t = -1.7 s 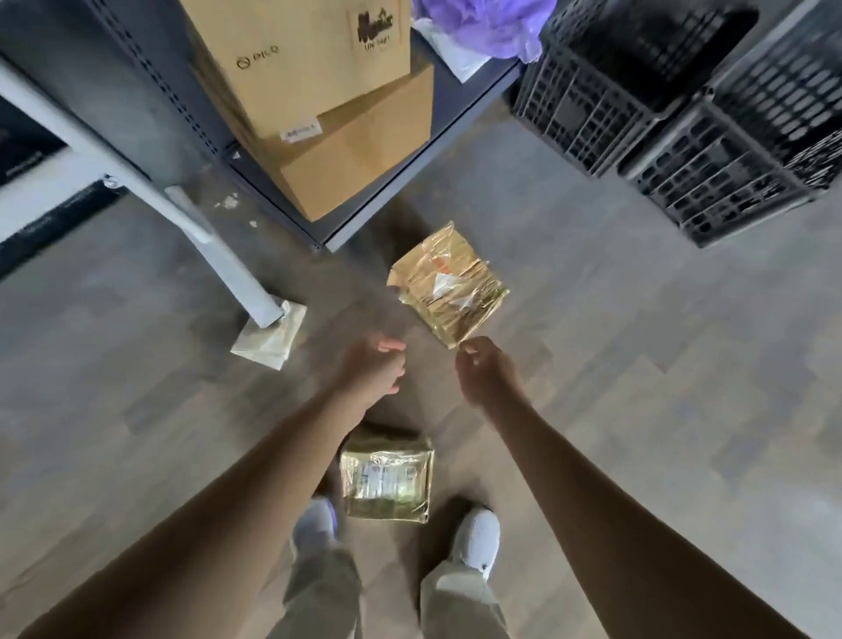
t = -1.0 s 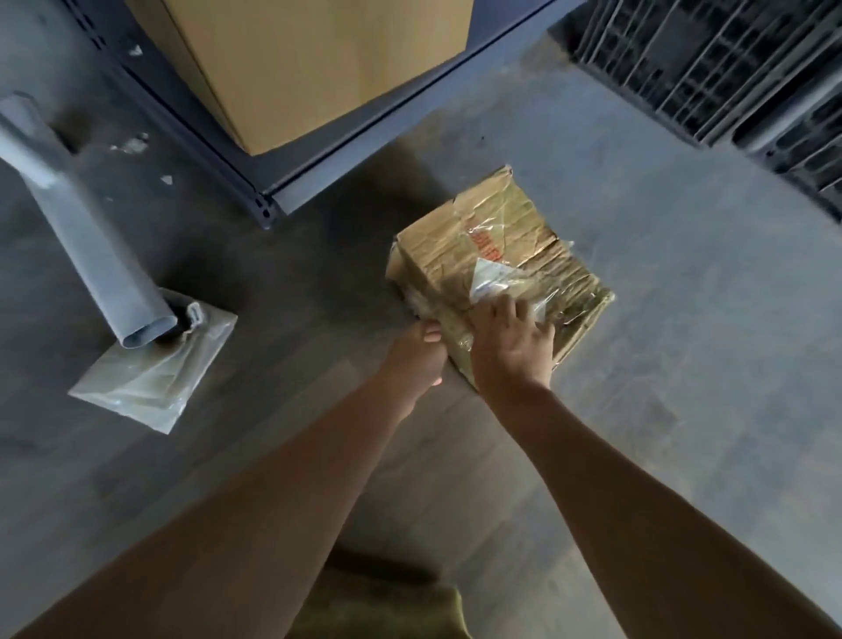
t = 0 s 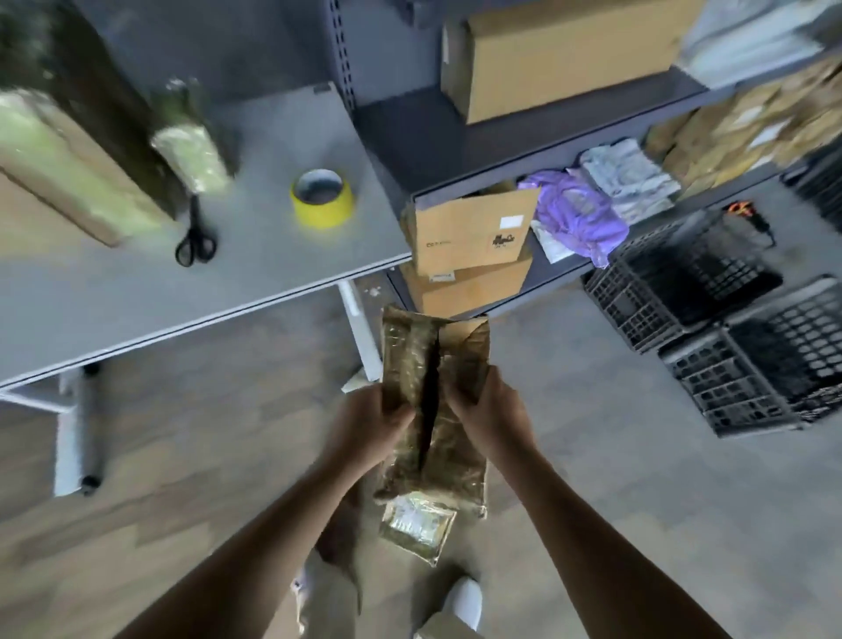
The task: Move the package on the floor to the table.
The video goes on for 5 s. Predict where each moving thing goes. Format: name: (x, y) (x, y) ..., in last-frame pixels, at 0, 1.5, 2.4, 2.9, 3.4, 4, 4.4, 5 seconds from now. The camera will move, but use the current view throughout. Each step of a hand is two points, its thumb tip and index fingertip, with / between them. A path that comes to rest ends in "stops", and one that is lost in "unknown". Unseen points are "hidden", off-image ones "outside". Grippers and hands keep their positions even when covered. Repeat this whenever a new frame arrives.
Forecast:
crumpled cardboard box with split top: (435, 408) outside (218, 82) (195, 92) (204, 98) stops
left hand: (407, 406)/(390, 424) outside (158, 45)/(163, 30) (130, 50)/(142, 43) (49, 27)/(68, 15) (189, 328)/(205, 320) (322, 462)/(331, 456) (378, 507)/(383, 503)
right hand: (442, 377)/(472, 375) outside (230, 65)/(224, 29) (203, 69)/(202, 42) (136, 49)/(147, 39) (264, 352)/(262, 333) (385, 489)/(383, 475) (431, 533)/(439, 521)

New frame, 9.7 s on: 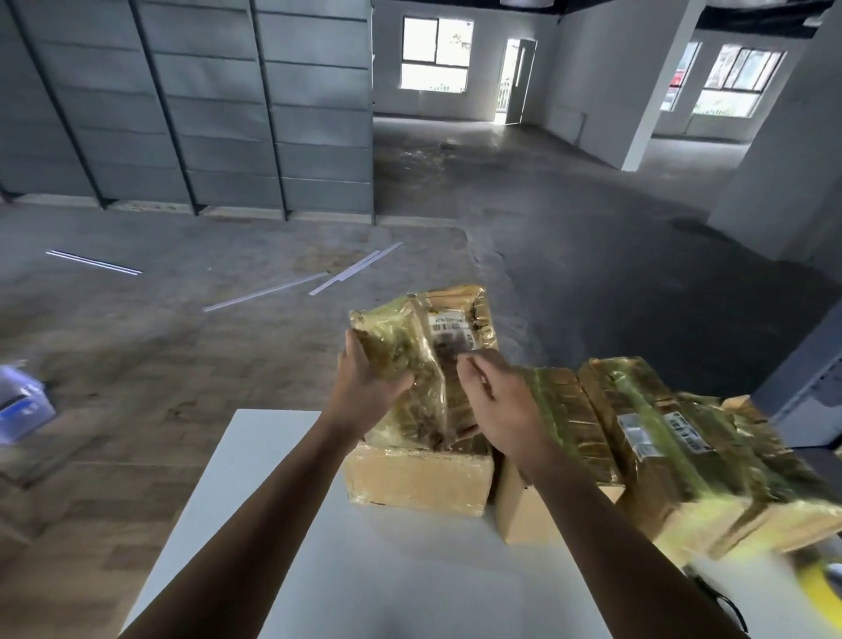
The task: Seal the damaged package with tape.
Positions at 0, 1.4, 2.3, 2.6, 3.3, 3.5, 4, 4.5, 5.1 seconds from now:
small tape-wrapped box with white label: (424, 366) (457, 347) (375, 375) (329, 369) (305, 444) (300, 454) (296, 464) stops
left hand: (411, 374)/(387, 340) (454, 345)/(439, 354) (342, 369)/(333, 356) (323, 355)/(279, 339) (289, 420)/(266, 409) (290, 434)/(271, 415) (319, 413)/(321, 397) (446, 416)/(444, 403) (646, 482)/(636, 467)
right hand: (459, 361)/(452, 369) (437, 383)/(468, 326) (388, 356)/(421, 328) (320, 353)/(369, 333) (308, 445)/(336, 405) (299, 463)/(313, 440) (344, 414)/(351, 401) (495, 429)/(489, 426) (711, 487)/(690, 478)

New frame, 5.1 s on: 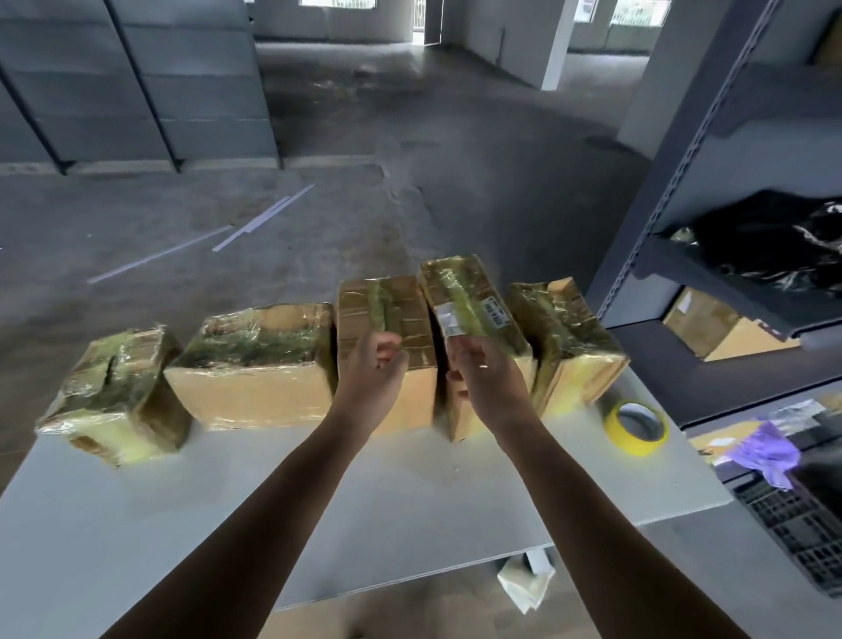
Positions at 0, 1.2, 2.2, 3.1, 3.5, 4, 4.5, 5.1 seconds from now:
crumpled cardboard box with split top: (568, 345) (568, 345) (579, 319) (535, 223) (394, 271) (344, 408) (367, 438) (379, 446)
left hand: (402, 348)/(401, 339) (547, 294)/(551, 288) (571, 327)/(554, 327) (539, 233)/(510, 240) (392, 254)/(378, 284) (341, 411)/(359, 498) (389, 453)/(397, 548) (354, 427)/(350, 440)
right hand: (459, 344)/(450, 341) (557, 304)/(552, 305) (619, 322)/(616, 318) (572, 210)/(580, 233) (438, 224)/(451, 261) (354, 358)/(380, 377) (361, 393)/(387, 401) (360, 400)/(354, 395)

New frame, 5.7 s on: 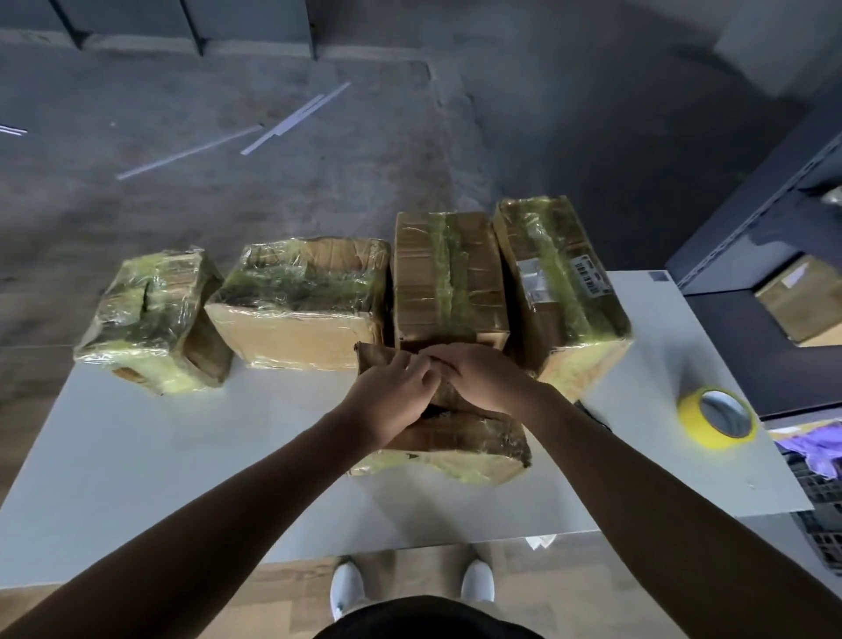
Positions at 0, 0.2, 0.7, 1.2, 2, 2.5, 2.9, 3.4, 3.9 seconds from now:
left hand: (409, 396)/(423, 378) (400, 386)/(405, 379) (420, 408)/(413, 415) (418, 412)/(404, 432) (421, 423)/(424, 377) (421, 411)/(408, 395) (418, 411)/(410, 394) (410, 409)/(412, 374) (413, 403)/(412, 375)
right hand: (432, 361)/(419, 357) (435, 410)/(424, 358) (447, 400)/(428, 375) (442, 401)/(437, 387) (433, 392)/(435, 376) (444, 387)/(419, 355) (443, 382)/(415, 354) (426, 392)/(402, 368) (420, 388)/(404, 371)

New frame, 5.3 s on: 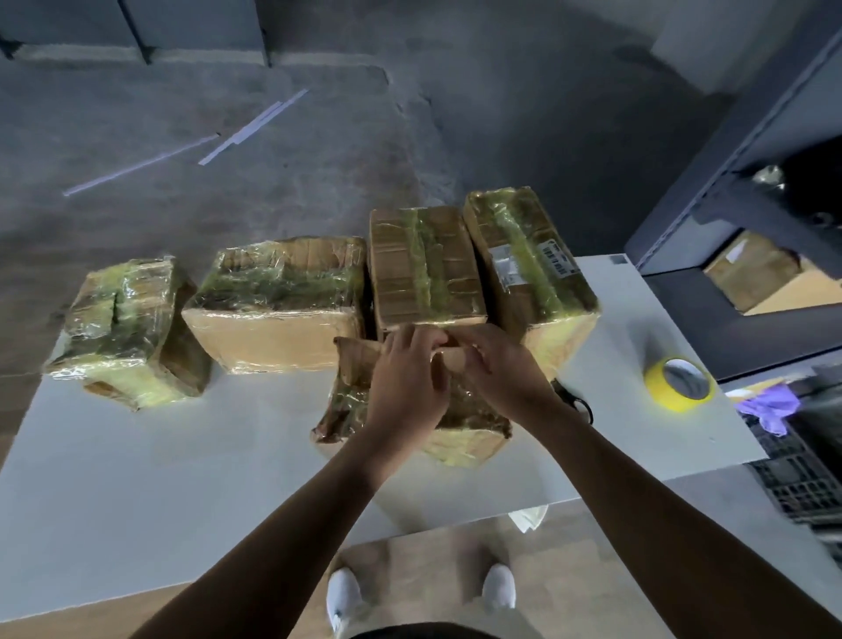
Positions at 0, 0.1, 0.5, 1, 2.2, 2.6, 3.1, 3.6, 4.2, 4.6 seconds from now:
roll of yellow tape: (680, 383) (680, 383) (680, 383) (685, 377) (639, 323) (623, 270) (443, 300) (402, 316) (413, 317) (410, 338)
left hand: (437, 357)/(441, 339) (484, 351)/(490, 343) (637, 368)/(644, 365) (683, 375)/(699, 377) (684, 301)/(684, 314) (695, 248)/(663, 210) (478, 258)/(474, 248) (395, 294)/(369, 256) (366, 316)/(368, 334) (364, 343)/(372, 361)
right hand: (467, 344)/(448, 328) (499, 343)/(480, 331) (658, 370)/(636, 356) (707, 383)/(691, 369) (697, 308)/(683, 306) (690, 243)/(680, 238) (502, 279)/(486, 266) (405, 302)/(396, 280) (417, 325)/(429, 286) (414, 341)/(417, 310)

